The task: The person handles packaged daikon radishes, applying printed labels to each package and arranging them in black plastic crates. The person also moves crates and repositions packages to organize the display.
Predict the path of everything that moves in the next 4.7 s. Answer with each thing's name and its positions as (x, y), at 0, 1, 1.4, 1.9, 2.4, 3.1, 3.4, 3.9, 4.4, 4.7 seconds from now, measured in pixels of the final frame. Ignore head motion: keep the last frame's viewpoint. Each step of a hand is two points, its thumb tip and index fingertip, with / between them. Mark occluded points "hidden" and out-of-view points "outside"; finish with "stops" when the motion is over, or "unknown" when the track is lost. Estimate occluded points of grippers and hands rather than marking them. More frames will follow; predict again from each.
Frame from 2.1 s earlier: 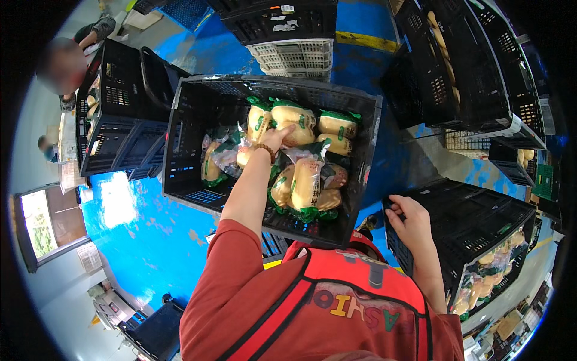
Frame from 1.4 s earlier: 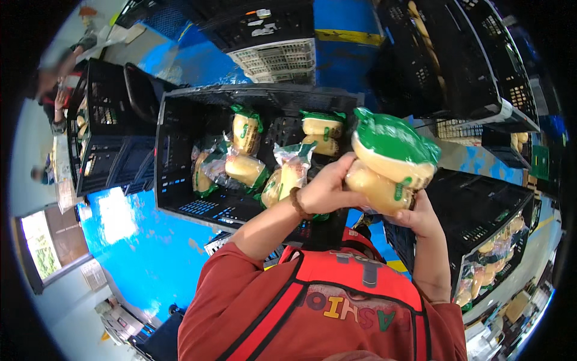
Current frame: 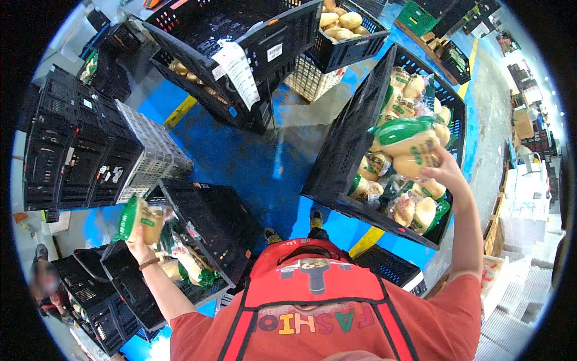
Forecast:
green and clear vegetable package: (410, 147) hidden hidden (387, 151) (384, 153) (392, 156) stops
green and clear vegetable package: (144, 222) (384, 165) (388, 164) (387, 181) (387, 190) stops
long white label strip: (238, 72) (238, 72) (238, 72) (238, 72) (238, 72) (238, 72) (237, 80) (335, 83) (408, 179) (402, 227)
left hand: (142, 224)/(132, 219) (373, 170)/(370, 162) (379, 177)/(384, 174) (391, 208)/(390, 195) (377, 200)/(384, 169) (380, 162)/(389, 134) (219, 60)/(202, 60) (358, 140)/(368, 137) (403, 235)/(414, 234) (418, 271)/(424, 231)
right hand: (422, 171)/(423, 146) (402, 160)/(386, 148) (402, 151)/(387, 153) (392, 184)/(383, 172) (401, 155)/(399, 145) (409, 157)/(408, 149) (427, 168)/(430, 158) (414, 184)/(409, 173) (431, 206)/(421, 198) (408, 239)/(408, 235)

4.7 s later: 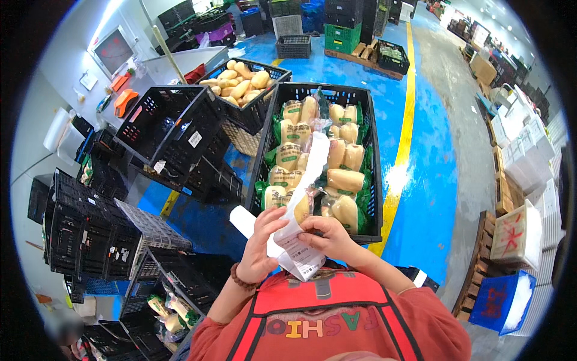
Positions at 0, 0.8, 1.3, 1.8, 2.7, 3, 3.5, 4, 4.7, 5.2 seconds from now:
long white label strip: (296, 230) (311, 230) (236, 243) (303, 256) (345, 232) (342, 241) (342, 240) (341, 243) (334, 249) (331, 226)
left hand: (289, 260)/(286, 223) (319, 260)/(314, 253) (139, 251)/(138, 246) (291, 249)/(295, 242) (333, 225)/(330, 223) (333, 233)/(331, 231) (331, 230)/(330, 228) (329, 234)/(329, 232) (324, 236)/(325, 234) (314, 210)/(316, 210)
right hand: (300, 239)/(299, 235) (333, 236)/(334, 232) (350, 223)/(350, 218) (349, 217)/(346, 209) (355, 205)/(353, 204) (359, 184)/(359, 178) (353, 190)/(354, 177) (358, 198)/(352, 170) (342, 231)/(340, 232) (348, 201)/(338, 202)

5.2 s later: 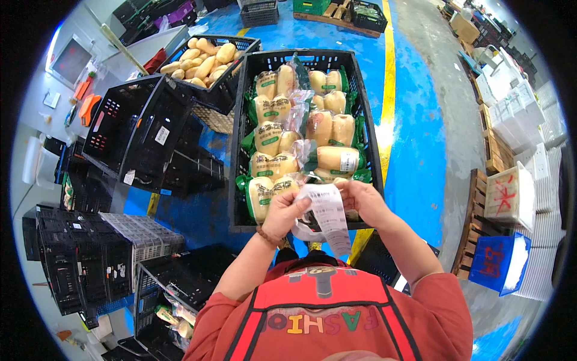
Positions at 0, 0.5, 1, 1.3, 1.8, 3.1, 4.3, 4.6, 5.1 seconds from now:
long white label strip: (328, 213) (332, 214) (347, 220) (344, 219) (329, 202) (334, 206) (318, 186) (320, 187) (319, 179)
small printed label: hidden hidden hidden hidden hidden hidden (319, 115) (336, 84) (335, 82)
left hand: (307, 201)/(309, 201) (320, 186)/(319, 182) (332, 205)/(327, 202) (329, 204)/(327, 201) (302, 173)/(307, 166) (315, 193)/(313, 188) (313, 166)/(310, 161) (318, 173)/(311, 171) (320, 170)/(312, 168)
right hand: (345, 185)/(333, 187) (331, 189)/(330, 181) (330, 131)/(335, 127) (325, 132)/(326, 128) (321, 150)/(324, 149) (339, 104)/(339, 94) (333, 114)/(332, 111) (340, 79)/(339, 77) (339, 83)/(335, 76)

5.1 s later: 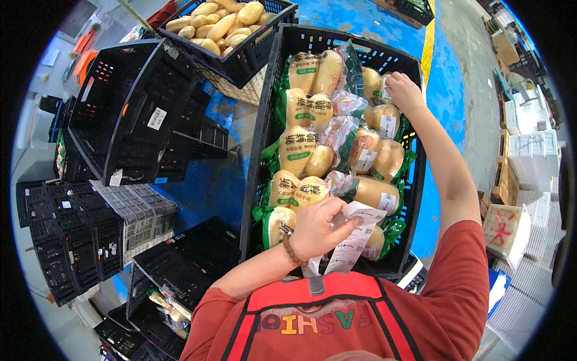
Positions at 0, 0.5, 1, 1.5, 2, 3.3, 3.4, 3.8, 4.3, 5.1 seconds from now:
long white label strip: (354, 233) (346, 235) (313, 271) (290, 302) (304, 288) (281, 254) (275, 266) (271, 263) (293, 239) (305, 166)
left hand: (358, 223)/(348, 215) (342, 212)/(346, 204) (304, 266)/(294, 264) (285, 299)/(271, 295) (303, 277)/(293, 272) (282, 246)/(282, 239) (284, 247)/(282, 241) (292, 245)/(279, 237) (285, 224)/(275, 223) (310, 150)/(317, 146)
right hand: (390, 89)/(388, 79) (384, 87)/(385, 78) (344, 263)/(345, 258) (316, 251)/(319, 248) (321, 236)/(323, 232) (304, 248)/(307, 240) (304, 251)/(307, 247) (309, 243)/(314, 240) (348, 184)/(350, 181) (330, 154)/(336, 150)

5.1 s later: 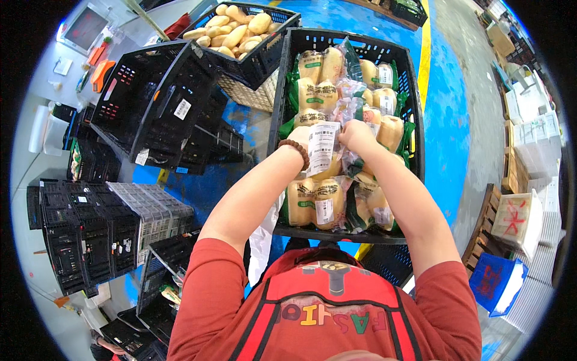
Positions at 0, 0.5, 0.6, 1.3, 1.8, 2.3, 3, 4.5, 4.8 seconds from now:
green and clear vegetable package: (330, 166) (330, 166) (330, 166) (330, 166) (330, 166) (330, 166) (324, 168) (319, 162) (319, 162)
long white label strip: (320, 150) (323, 150) (322, 148) (291, 167) (317, 201) (336, 225) (322, 192) (306, 201) (313, 184)
small printed label: hidden hidden hidden hidden (367, 133) (325, 167) stops
left hand: (324, 135)/(330, 133) (328, 147)/(328, 139) (325, 149)/(326, 140) (301, 144)/(302, 136) (316, 180)/(315, 163) (328, 223)/(329, 191) (323, 168)/(317, 159) (297, 181)/(293, 176) (304, 160)/(300, 160)
right hand: (342, 136)/(347, 134) (340, 138)/(334, 126) (340, 139)/(333, 127) (322, 163)/(320, 161) (371, 137)/(366, 136) (332, 165)/(334, 161) (335, 156)/(340, 149) (341, 207)/(340, 180) (340, 206)/(340, 180)

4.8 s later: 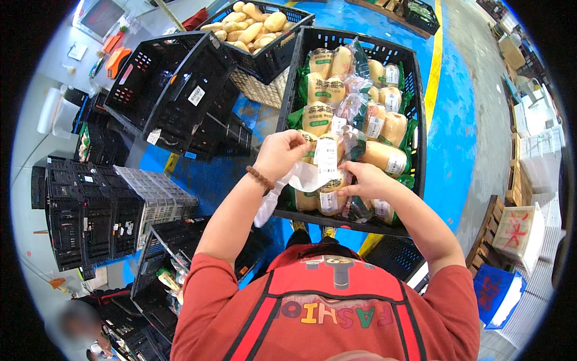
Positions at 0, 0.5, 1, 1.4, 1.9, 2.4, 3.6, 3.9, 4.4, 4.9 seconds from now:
long white label strip: (314, 171) (324, 144) (303, 133) (306, 141) (301, 154) (289, 171) (318, 103) (337, 112) stops
small printed label: hidden hidden hidden hidden (343, 78) (334, 96) (331, 87) stops
left hand: (306, 147)/(303, 148) (311, 138)/(295, 116) (303, 126)/(305, 127) (306, 139)/(295, 136) (327, 119)/(327, 114) (330, 129)/(331, 125) (330, 102)/(319, 101) (334, 118)/(326, 116) stops
right hand: (340, 195)/(341, 170) (332, 155)/(329, 153) (331, 127)/(330, 125) (333, 136)/(336, 136) (350, 83)/(352, 80) (341, 97)/(345, 94) (342, 96)/(342, 94) (351, 66)/(356, 63) (343, 70)/(338, 65) (338, 68)/(337, 60)

